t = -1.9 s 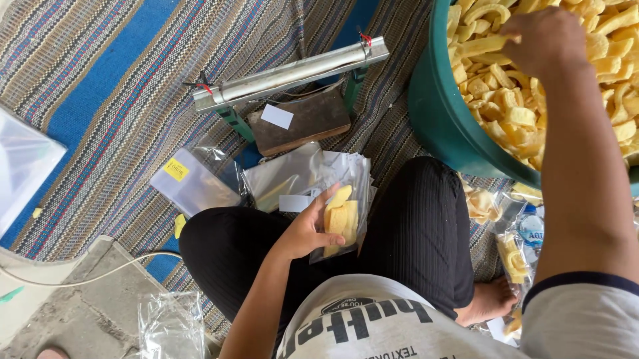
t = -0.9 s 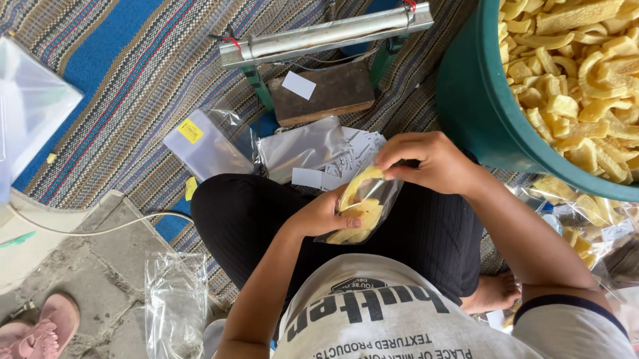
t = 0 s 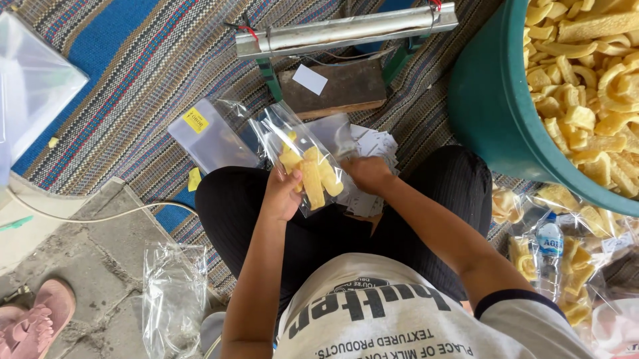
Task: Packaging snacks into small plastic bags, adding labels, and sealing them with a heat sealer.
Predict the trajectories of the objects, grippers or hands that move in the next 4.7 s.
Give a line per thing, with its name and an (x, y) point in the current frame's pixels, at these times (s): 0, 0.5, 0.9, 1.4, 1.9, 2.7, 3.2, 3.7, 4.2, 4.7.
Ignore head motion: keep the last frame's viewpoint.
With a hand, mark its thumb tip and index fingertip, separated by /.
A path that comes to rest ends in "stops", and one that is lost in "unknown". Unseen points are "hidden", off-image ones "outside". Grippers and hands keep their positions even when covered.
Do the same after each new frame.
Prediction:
clear plastic snack bag: (303, 160) (298, 160) (356, 171) (364, 180) (371, 187) (371, 185) (372, 163) (366, 129) (371, 91) (374, 89)
small white paper label: hidden hidden (395, 133) (360, 189) (363, 190) (368, 193) (365, 157) (362, 128) (369, 86) (372, 81)
long yellow snack strip: (290, 147) (289, 148) (347, 173) hidden hidden hidden hidden hidden hidden hidden
left hand: (301, 171)/(295, 146) (310, 185)/(294, 144) (351, 211)/(344, 155) (356, 200)/(355, 150) (373, 218)/(366, 159) (344, 176)/(357, 172) (353, 164)/(351, 160) (341, 99)/(337, 100) (343, 57)/(340, 61) (344, 52)/(341, 57)
right hand: (353, 185)/(351, 167) (353, 172)/(350, 169) (395, 135)/(394, 134) (378, 183)/(373, 177) (393, 176)/(387, 166) (409, 160)/(400, 166) (391, 160)/(392, 157) (405, 95)/(403, 99) (411, 48)/(409, 55) (413, 41)/(412, 49)

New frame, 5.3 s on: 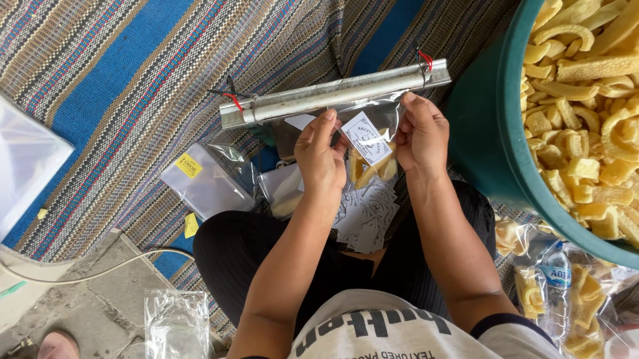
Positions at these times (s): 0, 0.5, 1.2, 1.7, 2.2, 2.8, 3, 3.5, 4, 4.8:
clear plastic snack bag: (369, 146) (356, 189) (355, 256) hidden hidden hidden hidden hidden hidden hidden
clear plastic snack bag: hidden hidden hidden hidden hidden (297, 176) (298, 174) (367, 266) (400, 281) (365, 275)
small white paper label: (366, 138) (359, 184) (349, 251) hidden hidden hidden hidden hidden hidden hidden
left hand: (336, 113)/(333, 118) (343, 203)/(341, 204) (330, 258)/(300, 204) (303, 193)/(295, 177) (313, 190)/(309, 188) (312, 187)/(306, 186) (310, 187)/(308, 187) (352, 237)/(364, 225) (393, 280)/(393, 270) (347, 258)/(350, 259)
right hand: (406, 96)/(405, 103) (414, 166)/(406, 168) (356, 274)/(349, 227) (430, 231)/(377, 185) (375, 248)/(364, 217) (368, 260)/(358, 227) (369, 247)/(362, 221) (372, 231)/(379, 195) (409, 264)/(408, 269) outside

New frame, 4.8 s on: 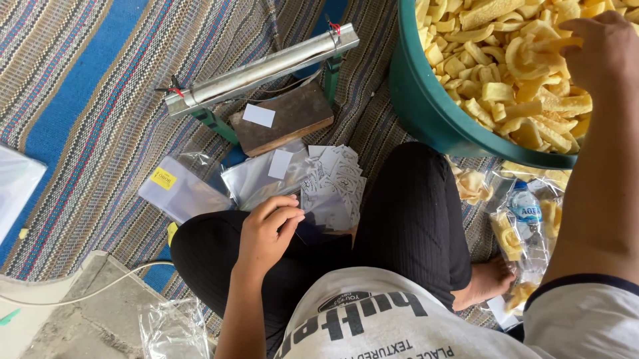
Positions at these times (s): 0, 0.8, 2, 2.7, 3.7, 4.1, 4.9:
clear plastic snack bag: (318, 225) (324, 213) (339, 209) (336, 201) (367, 202) (358, 199) (345, 197)
curved yellow snack piece: (557, 45) (550, 69) (331, 195) (339, 185) (357, 216) (348, 216) (329, 207)
left hand: (298, 213)/(301, 214) (305, 212)/(307, 214) (336, 215)/(335, 213) (331, 214)/(329, 211) (350, 243)/(357, 199) (345, 245)/(350, 203) (329, 215)/(330, 194)
right hand: (569, 47)/(564, 20) (544, 85)/(565, 58) (348, 194)/(329, 177) (343, 192)/(340, 164) (413, 158)/(399, 153) (511, 50)/(511, 38) (353, 183)/(363, 172)

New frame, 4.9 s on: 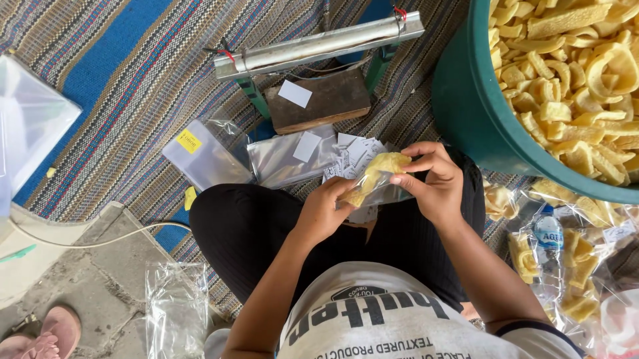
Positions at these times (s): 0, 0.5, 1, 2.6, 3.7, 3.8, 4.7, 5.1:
clear plastic snack bag: (374, 189) (367, 191) (371, 208) (350, 179) (373, 200) (367, 195) (303, 183) (350, 195)
small white paper label: (307, 147) (307, 147) (307, 147) (307, 147) (307, 147) (307, 147) (318, 131) (350, 193)
curled yellow snack strip: (383, 166) (371, 172) (377, 203) (352, 200) hidden hidden hidden hidden
small yellow snack pieces: hidden hidden hidden (597, 64) (390, 190) (375, 190) (306, 176) hidden
left hand: (353, 205)/(358, 184) (355, 204)/(358, 191) (368, 227)/(367, 182) (349, 210)/(347, 169) (368, 233)/(368, 179) (360, 227)/(359, 178) (309, 215)/(295, 180) (353, 219)/(346, 175)
right hand: (389, 177)/(402, 167) (377, 180)/(389, 171) (377, 184)/(383, 179) (577, 66)/(603, 34) (404, 203)/(388, 182) (404, 185)/(397, 168) (331, 130)/(329, 131) (357, 190)/(357, 190)

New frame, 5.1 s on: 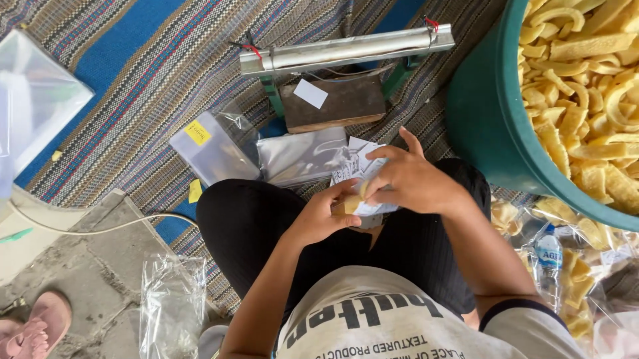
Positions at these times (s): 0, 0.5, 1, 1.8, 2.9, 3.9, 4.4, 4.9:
clear plastic snack bag: (361, 202) (374, 207) (373, 204) (372, 176) (371, 104) (376, 115) (362, 191) (395, 201)
small white paper label: (367, 202) (373, 229) hidden hidden (375, 112) (367, 170) (364, 198) (396, 195)
left hand: (362, 226)/(357, 181) (353, 232)/(367, 194) (348, 197)/(344, 206) (354, 176)/(348, 173) (339, 75)/(338, 79) (364, 124)/(362, 125) (346, 183)/(320, 152) (240, 206)/(240, 187)
right hand: (371, 198)/(371, 198) (399, 208)/(393, 207) (409, 186)/(405, 193) (398, 162)/(399, 165) (408, 62)/(405, 69) (389, 121)/(407, 101) (351, 214)/(375, 163) (430, 211)/(402, 169)

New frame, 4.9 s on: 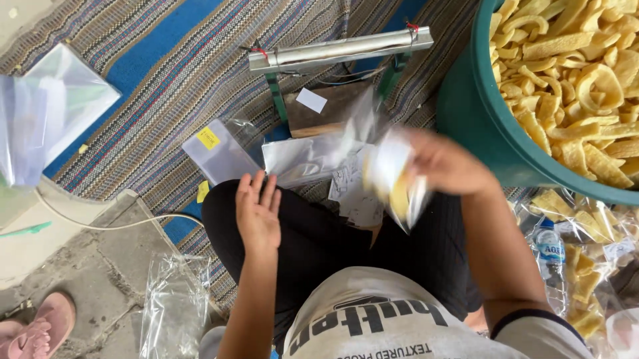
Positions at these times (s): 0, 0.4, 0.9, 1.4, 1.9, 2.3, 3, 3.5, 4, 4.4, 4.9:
clear plastic snack bag: hidden hidden (306, 151) (307, 154) (360, 174) (381, 207) (377, 199) (363, 193) (372, 193) (369, 191) (374, 195)
handful of yellow snack strips: hidden hidden hidden hidden hidden hidden hidden hidden hidden (614, 91) (508, 127)
left hand: (248, 187)/(247, 174) (315, 163)/(314, 153) (326, 173)/(320, 165) (323, 156)/(316, 161) (357, 177)/(354, 173) (372, 210)/(370, 210) (361, 202)/(361, 204) (346, 200)/(347, 198) (351, 198)/(353, 199) (352, 199)/(354, 195) (367, 194)/(369, 192)
right hand: (421, 174)/(395, 142) (374, 179)/(369, 154) (354, 191)/(348, 177) (355, 189)/(350, 178) (372, 178)/(368, 166) (403, 202)/(404, 196) (604, 69)/(615, 65) (546, 149)/(568, 85) (579, 144)/(554, 105) (591, 105)/(631, 81) unknown

